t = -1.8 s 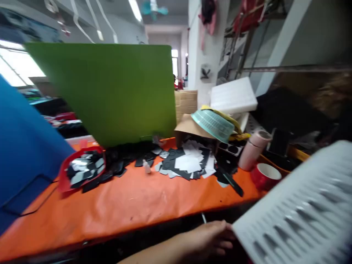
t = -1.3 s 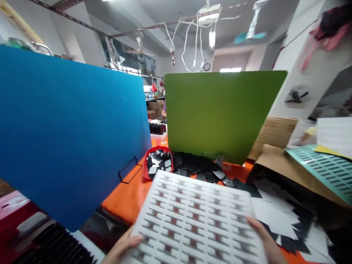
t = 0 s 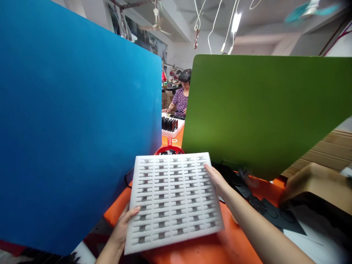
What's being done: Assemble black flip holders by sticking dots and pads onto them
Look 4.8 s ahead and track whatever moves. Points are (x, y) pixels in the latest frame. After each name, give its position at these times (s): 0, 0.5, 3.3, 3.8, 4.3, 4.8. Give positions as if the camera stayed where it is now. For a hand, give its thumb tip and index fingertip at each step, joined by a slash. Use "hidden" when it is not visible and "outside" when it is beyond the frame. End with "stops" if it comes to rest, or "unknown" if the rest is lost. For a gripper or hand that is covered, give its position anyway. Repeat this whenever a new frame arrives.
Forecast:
white slotted foam tray: (174, 199) (175, 197) (173, 185) stops

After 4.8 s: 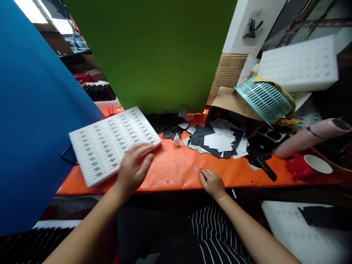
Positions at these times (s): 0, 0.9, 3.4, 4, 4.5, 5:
small white glue bottle: (177, 140) (177, 140) (183, 131) (184, 133) (183, 131) (177, 137)
left hand: (148, 159)/(150, 150) (153, 173)/(154, 169) unknown
right hand: (202, 174)/(200, 172) (202, 174)/(199, 173) (177, 137)/(177, 136) (182, 135)/(182, 133) (187, 121)/(184, 120) (180, 122)/(176, 122)

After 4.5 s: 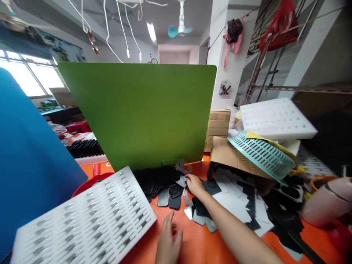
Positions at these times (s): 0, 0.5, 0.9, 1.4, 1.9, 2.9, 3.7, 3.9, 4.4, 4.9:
small white glue bottle: (185, 197) (179, 209) (179, 234) outside outside outside outside outside outside outside
crumpled white tissue: (183, 180) (181, 180) (180, 179) outside outside outside outside outside outside outside
left hand: (179, 228)/(174, 213) (183, 213)/(182, 205) unknown
right hand: (188, 179)/(184, 177) (180, 179)/(176, 180) (181, 181)/(182, 184) outside outside outside outside outside outside outside

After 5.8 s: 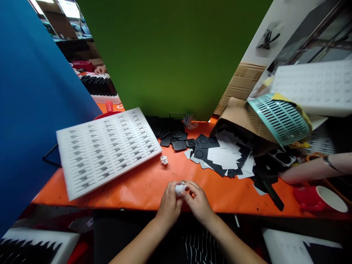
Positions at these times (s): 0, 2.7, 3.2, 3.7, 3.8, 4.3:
small white glue bottle: (179, 190) (195, 131) stops
crumpled white tissue: (164, 160) (164, 160) (164, 160) (164, 160) (161, 168) (195, 179)

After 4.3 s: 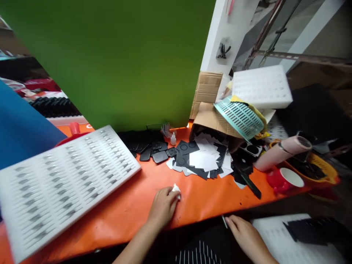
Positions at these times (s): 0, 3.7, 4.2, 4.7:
crumpled white tissue: (176, 191) hidden (169, 189) (204, 164)
right hand: (224, 216)/(226, 223) (170, 136)/(172, 135) (181, 129)/(180, 130) (203, 185)/(200, 181)

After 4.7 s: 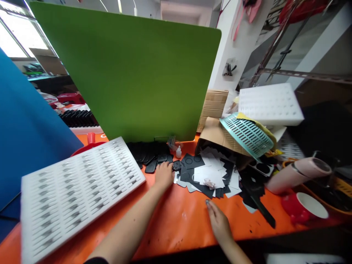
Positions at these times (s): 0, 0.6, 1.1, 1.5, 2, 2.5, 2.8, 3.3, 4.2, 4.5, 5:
black flip holder: (175, 166) (168, 171) (169, 230) (163, 241) (162, 245) (166, 240) (167, 239) (154, 256) (137, 227) (133, 232) (133, 232)
small round silver magnet: hidden hidden hidden hidden hidden hidden hidden (190, 238) (190, 254) outside outside
left hand: (175, 174)/(176, 167) (170, 185)/(166, 176) (171, 252)/(173, 225) outside/(165, 236) outside/(169, 237) (168, 258)/(166, 227) (172, 257)/(172, 232) (160, 262)/(164, 249) (141, 224)/(136, 209) (160, 253)/(160, 242) (160, 250)/(160, 252)
right hand: (209, 206)/(205, 201) (206, 210)/(202, 205) (175, 226)/(175, 229) (159, 252)/(163, 249) (167, 242)/(167, 256) (164, 253)/(168, 258) (164, 251)/(169, 261) (184, 250)/(180, 255) outside/(167, 233) outside/(163, 234) outside/(162, 241)

